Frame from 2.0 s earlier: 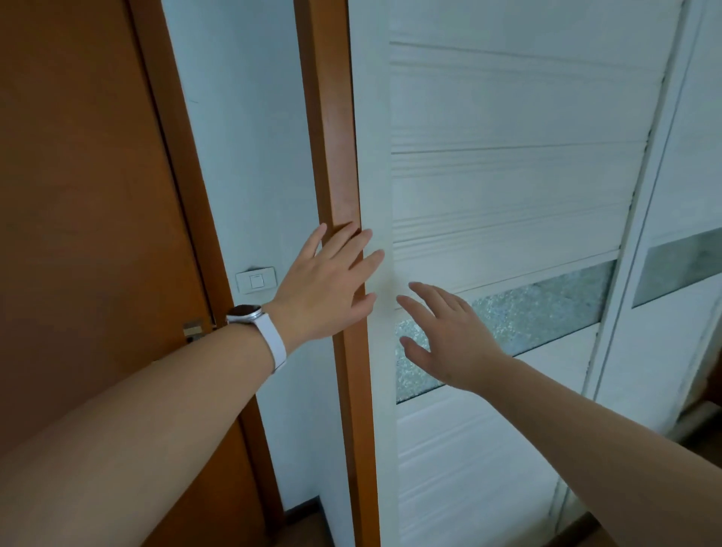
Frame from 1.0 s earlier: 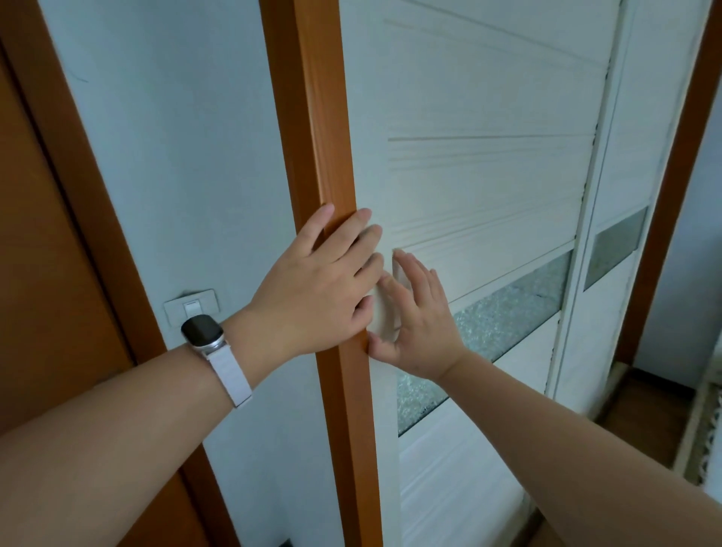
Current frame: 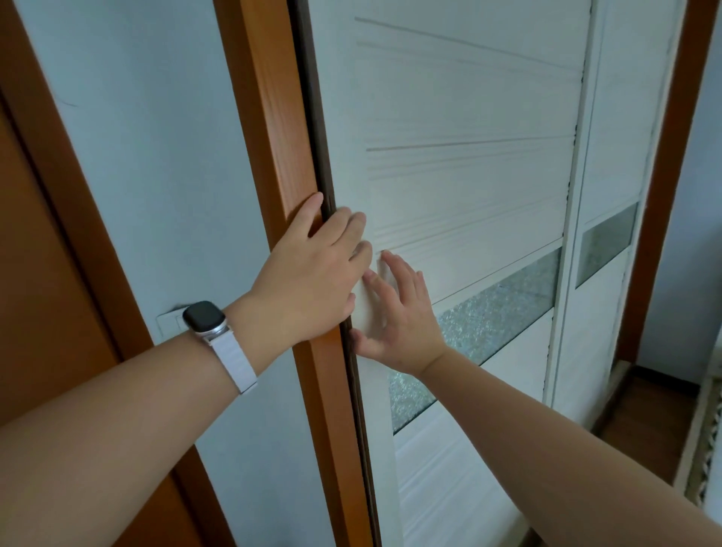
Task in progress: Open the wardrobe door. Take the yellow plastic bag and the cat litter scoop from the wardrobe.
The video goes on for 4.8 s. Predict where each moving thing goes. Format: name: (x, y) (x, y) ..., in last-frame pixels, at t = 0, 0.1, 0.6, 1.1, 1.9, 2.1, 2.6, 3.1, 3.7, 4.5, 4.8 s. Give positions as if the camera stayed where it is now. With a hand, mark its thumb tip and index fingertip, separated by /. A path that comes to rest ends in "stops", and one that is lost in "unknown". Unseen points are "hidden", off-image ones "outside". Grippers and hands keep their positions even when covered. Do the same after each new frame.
white sliding wardrobe door: (468, 248) (472, 247) (495, 229) (523, 213) (561, 194) (570, 188) (583, 184) (585, 186) (584, 188) (525, 371) (525, 371)
left hand: (351, 284)/(354, 237) (358, 283)/(362, 227) (402, 264)/(420, 200) (453, 250)/(473, 185) (531, 202)/(534, 153) (544, 199)/(541, 156) (563, 199)/(556, 153) (570, 197)/(563, 152) (573, 194)/(565, 153) (447, 302)/(445, 288) (417, 337)/(411, 329)
right hand: (345, 325)/(365, 267) (351, 320)/(371, 264) (392, 306)/(408, 251) (439, 280)/(454, 235) (505, 246)/(522, 208) (520, 238)/(539, 200) (539, 235)/(554, 204) (543, 230)/(561, 203) (548, 226)/(563, 203) (490, 293)/(487, 276) (466, 326)/(462, 313)

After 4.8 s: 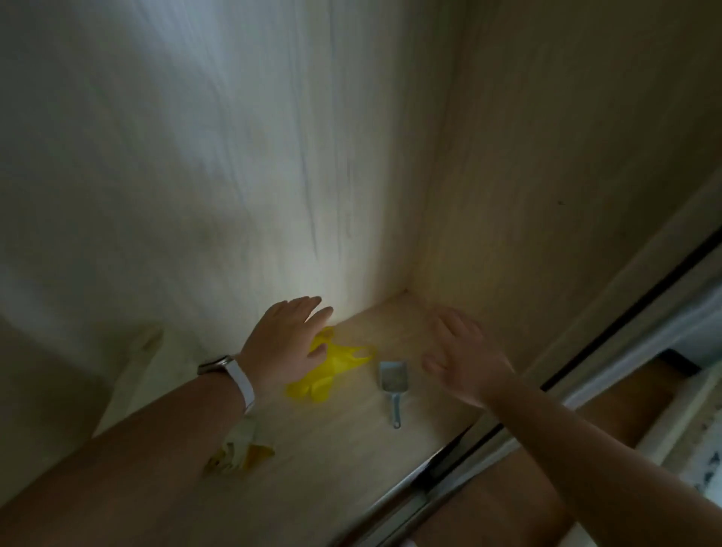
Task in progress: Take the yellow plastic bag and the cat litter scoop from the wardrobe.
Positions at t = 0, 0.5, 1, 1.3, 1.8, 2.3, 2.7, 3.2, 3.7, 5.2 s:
yellow plastic bag: (324, 370) (324, 370) (324, 370) (326, 358) (328, 371) (308, 376) (285, 403) (265, 511) outside hidden
grey-blue cat litter scoop: (394, 386) (394, 386) (394, 386) (393, 385) (381, 394) (375, 394) (354, 414) (322, 471) outside hidden
left hand: (323, 348)/(322, 319) (312, 385)/(302, 373) (327, 395)/(309, 365) (325, 392)/(308, 369) (324, 402)/(313, 391) (308, 413)/(296, 401) (290, 448)/(272, 429) outside outside unknown
right hand: (422, 350)/(425, 312) (388, 389)/(393, 377) (389, 410)/(404, 400) (386, 412)/(399, 409) (395, 412)/(399, 414) (396, 410)/(407, 418) (386, 431)/(395, 435) (363, 468)/(372, 463) outside unknown

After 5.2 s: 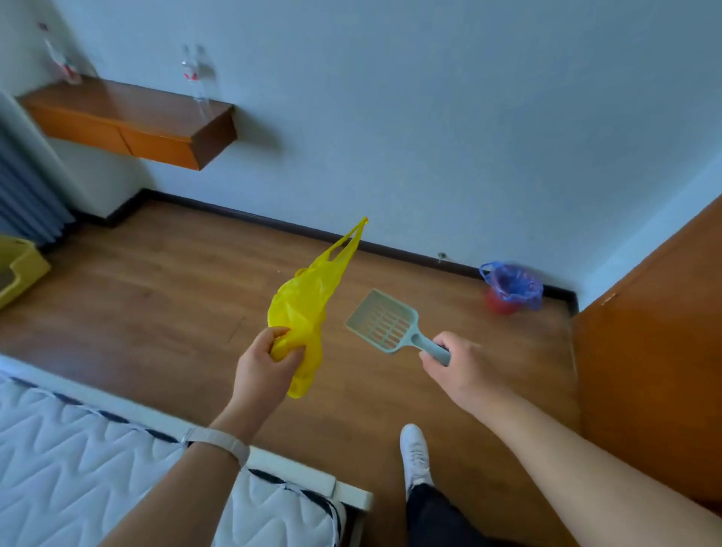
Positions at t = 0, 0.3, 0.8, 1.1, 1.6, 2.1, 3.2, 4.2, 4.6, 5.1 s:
yellow plastic bag: (305, 302) (277, 266) (332, 205) (298, 198) (207, 185) (55, 163) outside outside outside outside
grey-blue cat litter scoop: (394, 326) (368, 273) (383, 203) (356, 196) (263, 166) (130, 138) outside outside outside outside
left hand: (300, 346)/(293, 332) (281, 304)/(270, 292) (335, 233)/(325, 223) (307, 227)/(296, 218) (216, 214)/(206, 207) (71, 190)/(60, 187) outside outside outside outside
right hand: (424, 355)/(434, 359) (397, 291)/(405, 296) (409, 217)/(416, 221) (382, 208)/(389, 211) (289, 179)/(298, 180) (162, 150)/(172, 151) outside outside outside outside

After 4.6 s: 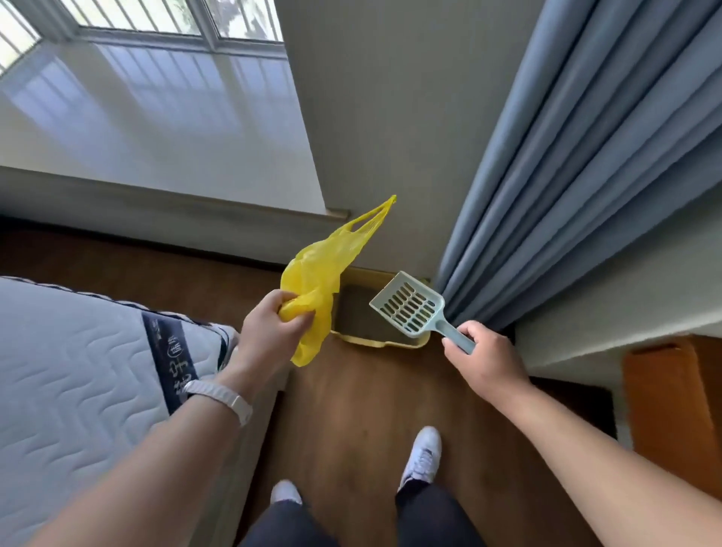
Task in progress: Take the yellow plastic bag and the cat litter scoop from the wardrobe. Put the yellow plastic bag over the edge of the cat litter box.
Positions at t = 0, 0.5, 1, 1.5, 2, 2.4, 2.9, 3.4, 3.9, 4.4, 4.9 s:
yellow plastic bag: (318, 273) (326, 291) (327, 303) (329, 298) (332, 304) (339, 300) (357, 314) (357, 321) (355, 335) (361, 314) (361, 323)
grey-blue cat litter scoop: (417, 310) (388, 313) (361, 327) (356, 326) (360, 330) (372, 342) stops
left hand: (310, 308)/(301, 297) (321, 316)/(316, 309) (323, 322)/(319, 317) (325, 315)/(323, 309) (326, 318)/(324, 313) (335, 317)/(332, 310) (342, 329)/(342, 316) (353, 327)/(347, 306) (343, 315)/(345, 307) (326, 315)/(327, 310) (341, 327)/(346, 307)
right hand: (446, 338)/(457, 346) (408, 336)/(415, 341) (375, 339)/(380, 343) (365, 333)/(370, 333) (368, 340)/(373, 337) (367, 330)/(370, 330) (369, 305)/(374, 297) (368, 321)/(366, 321) (358, 329)/(355, 328) (394, 300)/(389, 301) (378, 309)/(373, 310)

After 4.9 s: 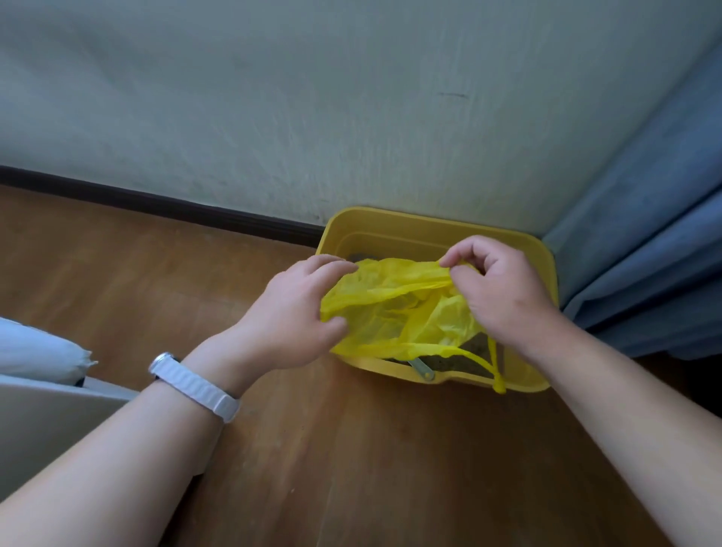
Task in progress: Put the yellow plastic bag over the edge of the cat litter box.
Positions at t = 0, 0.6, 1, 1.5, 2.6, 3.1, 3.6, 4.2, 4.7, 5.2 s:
yellow plastic bag: (400, 310) (396, 341) (405, 342) (397, 310) (412, 321) (404, 317) (433, 321) (423, 315) (410, 336) (367, 380)
left hand: (340, 320)/(357, 264) (334, 300)/(333, 299) (365, 309)/(365, 300) (330, 297)/(331, 285) (366, 311)/(355, 312) (359, 291)/(345, 285) (377, 306)/(377, 301) (397, 295)/(386, 283) (361, 297)/(346, 310) (353, 348)/(359, 331)
right hand: (455, 268)/(442, 268) (410, 306)/(428, 260) (461, 302)/(457, 298) (464, 271)/(462, 259) (486, 287)/(498, 299) (468, 288)/(488, 301) (476, 281)/(498, 298) (468, 294)/(481, 282) (470, 325)/(490, 346) (423, 379)/(430, 395)

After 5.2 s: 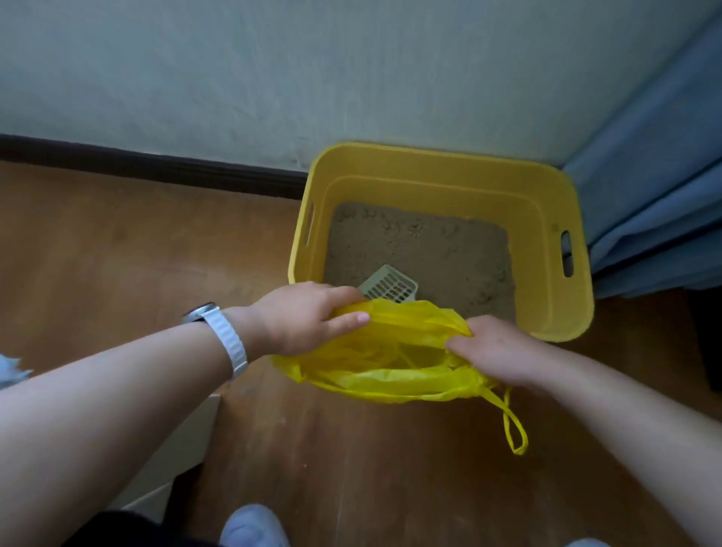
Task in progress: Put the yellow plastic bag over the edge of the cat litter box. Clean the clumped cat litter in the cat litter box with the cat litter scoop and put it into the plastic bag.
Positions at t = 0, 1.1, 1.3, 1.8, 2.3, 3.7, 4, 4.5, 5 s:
yellow plastic bag: (384, 350) (374, 340) (375, 341) (370, 348) (365, 349) (376, 346) stops
grey-blue cat litter scoop: (390, 289) (390, 289) (390, 289) (386, 288) (464, 266) (414, 226) (398, 224) (376, 228) (371, 223)
left hand: (367, 315)/(367, 293) (330, 313)/(323, 309) (327, 311)/(322, 308) (330, 308)/(326, 306) (331, 311)/(328, 310) (333, 313)/(322, 311) stops
right hand: (447, 341)/(458, 358) (430, 266)/(440, 290) (417, 307)/(423, 310) (405, 310)/(414, 307) (489, 282)/(503, 289) (429, 223)/(432, 229) (412, 222)/(415, 227) (390, 230)/(395, 233) (388, 232)/(393, 236)

